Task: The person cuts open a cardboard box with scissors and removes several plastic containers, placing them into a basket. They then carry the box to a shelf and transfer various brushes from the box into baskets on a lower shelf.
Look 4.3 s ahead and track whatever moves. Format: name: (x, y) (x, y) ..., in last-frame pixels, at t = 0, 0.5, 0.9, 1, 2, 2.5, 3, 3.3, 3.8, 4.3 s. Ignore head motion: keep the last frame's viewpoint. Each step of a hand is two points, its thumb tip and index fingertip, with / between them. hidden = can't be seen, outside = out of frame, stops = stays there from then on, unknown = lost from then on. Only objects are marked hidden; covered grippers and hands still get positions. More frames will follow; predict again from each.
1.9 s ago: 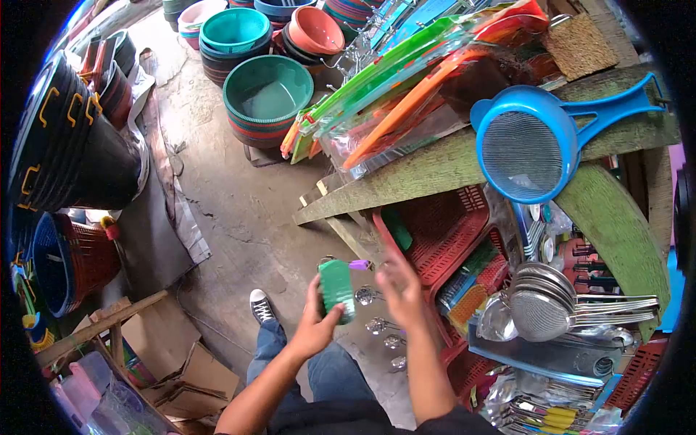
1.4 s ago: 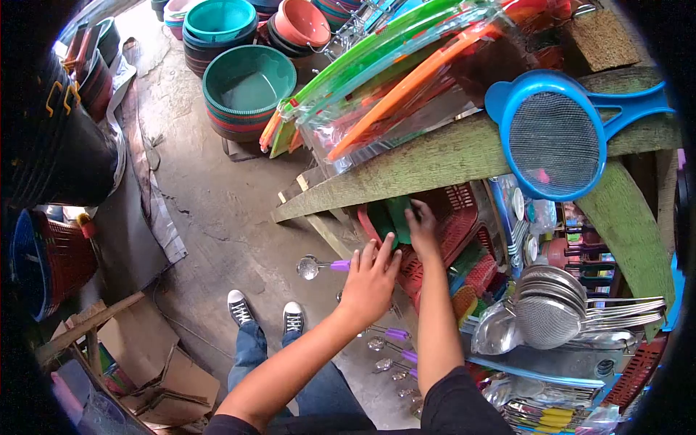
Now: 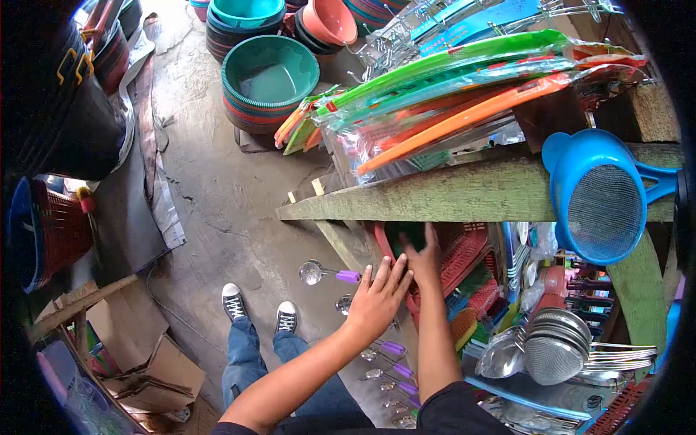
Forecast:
left hand: (393, 298)/(409, 271) (403, 285)/(381, 243) (401, 285)/(384, 244) (401, 286)/(384, 244) (310, 323)/(329, 306) outside unknown
right hand: (395, 242)/(418, 220) (400, 299)/(411, 290) (403, 303)/(412, 289) (403, 303)/(412, 289) (310, 401)/(314, 361) outside unknown

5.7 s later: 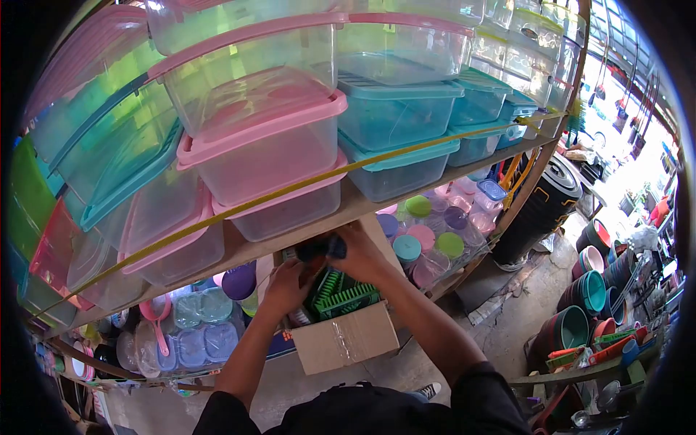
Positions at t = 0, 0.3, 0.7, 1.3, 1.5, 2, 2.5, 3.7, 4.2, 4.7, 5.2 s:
blue plastic scrub brush: (336, 247) (375, 261) (384, 297) (499, 361) (522, 371) (562, 387) (573, 408) (567, 410) (581, 392) hidden hidden
left hand: (310, 280)/(306, 269) (311, 287)/(305, 273) (361, 323)/(355, 299) (482, 365)/(483, 342) (513, 374)/(513, 355) (549, 363)/(547, 352) (546, 397)/(548, 394) (556, 406)/(559, 402) (557, 387)/(558, 384) (523, 346)/(515, 350) (516, 325)/(511, 321)
right hand: (330, 258)/(333, 231) (389, 266)/(389, 264) (392, 306)/(398, 287) (482, 370)/(504, 357) (507, 376)/(524, 371) (552, 386)/(560, 393) (564, 408)/(570, 416) (559, 419)/(563, 418) (562, 393)/(563, 392) (541, 340)/(538, 339) (508, 305)/(503, 302)

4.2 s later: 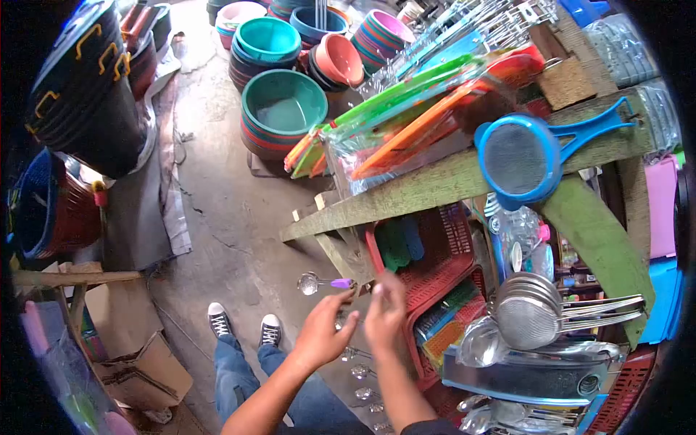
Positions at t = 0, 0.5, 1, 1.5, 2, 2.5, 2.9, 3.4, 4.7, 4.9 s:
left hand: (357, 315)/(351, 295) (222, 424)/(226, 422) unknown
right hand: (378, 288)/(379, 279) (218, 393)/(213, 383) unknown

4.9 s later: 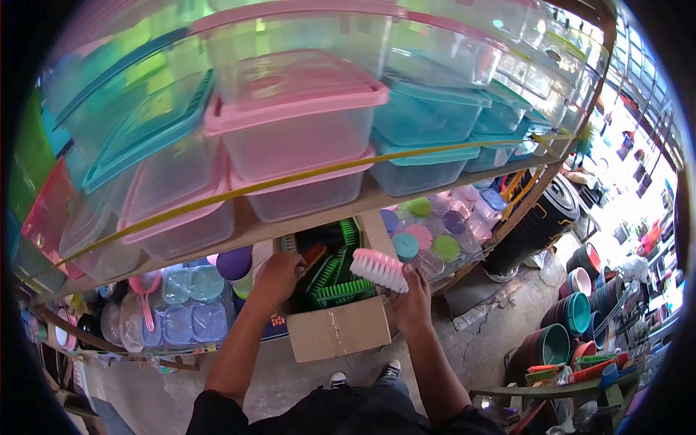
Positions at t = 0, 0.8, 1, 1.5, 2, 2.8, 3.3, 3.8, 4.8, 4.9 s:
pink oval brush with white bristles: (380, 270) (333, 269) (333, 265) (344, 268) (344, 268) (344, 268) hidden hidden hidden hidden
rectangular brush with green bristles: (350, 232) (350, 232) (350, 232) hidden hidden (497, 351) outside outside outside outside
rectangular magenta brush with red bristles: hidden hidden hidden hidden (321, 239) (479, 344) (447, 410) outside outside outside
left hand: (305, 274)/(303, 266) (302, 233)/(304, 216) (302, 223)/(300, 205) (317, 203)/(312, 185) (313, 221)/(304, 207) (488, 339)/(484, 326) (461, 409)/(461, 401) outside outside outside
right hand: (410, 264)/(402, 267) (345, 278)/(343, 265) (345, 260)/(342, 249) (337, 227)/(336, 217) (350, 224)/(354, 208) (521, 341)/(511, 329) outside outside outside outside

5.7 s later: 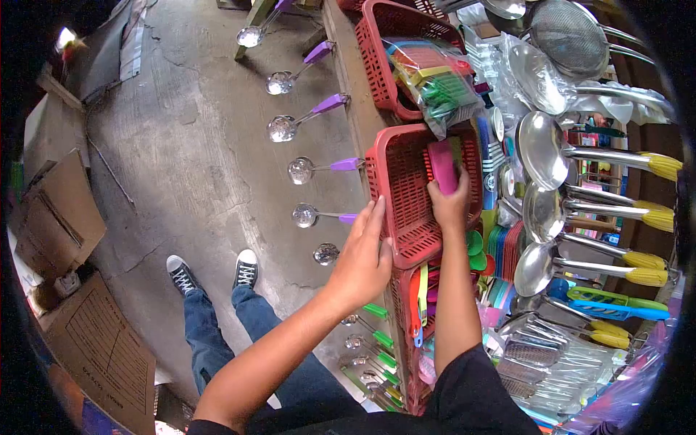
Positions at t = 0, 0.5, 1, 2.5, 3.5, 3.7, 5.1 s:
red plastic basket: (421, 194) (421, 194) (430, 183) (454, 195) (440, 191) (436, 189) (435, 199)
left hand: (389, 240)/(377, 194) (391, 240)/(376, 196) (406, 230)/(392, 193) (291, 285)/(278, 261) (272, 282)/(265, 263) (272, 285)/(264, 265) (291, 295)/(285, 277)
right hand: (433, 180)/(454, 161) (432, 174)/(449, 166) (426, 186)/(432, 180) (383, 103)/(394, 94) (397, 203)/(406, 196) (388, 208)/(399, 199) (365, 286)/(379, 269)

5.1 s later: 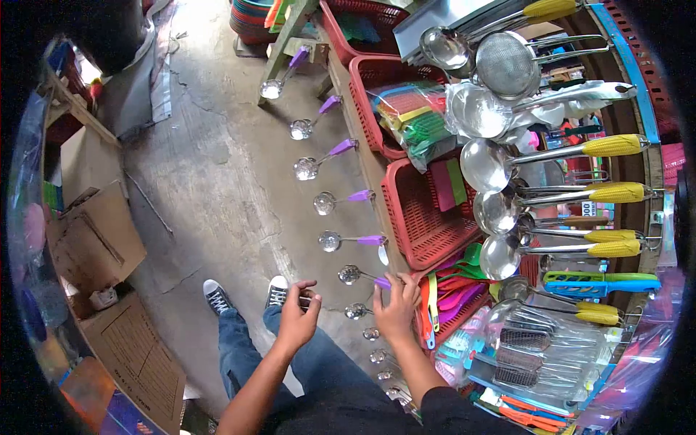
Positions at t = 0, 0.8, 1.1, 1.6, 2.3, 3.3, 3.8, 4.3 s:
left hand: (318, 297)/(313, 284) (283, 336)/(272, 318) outside unknown
right hand: (377, 290)/(388, 276) (331, 313)/(336, 301) outside/(146, 429) unknown

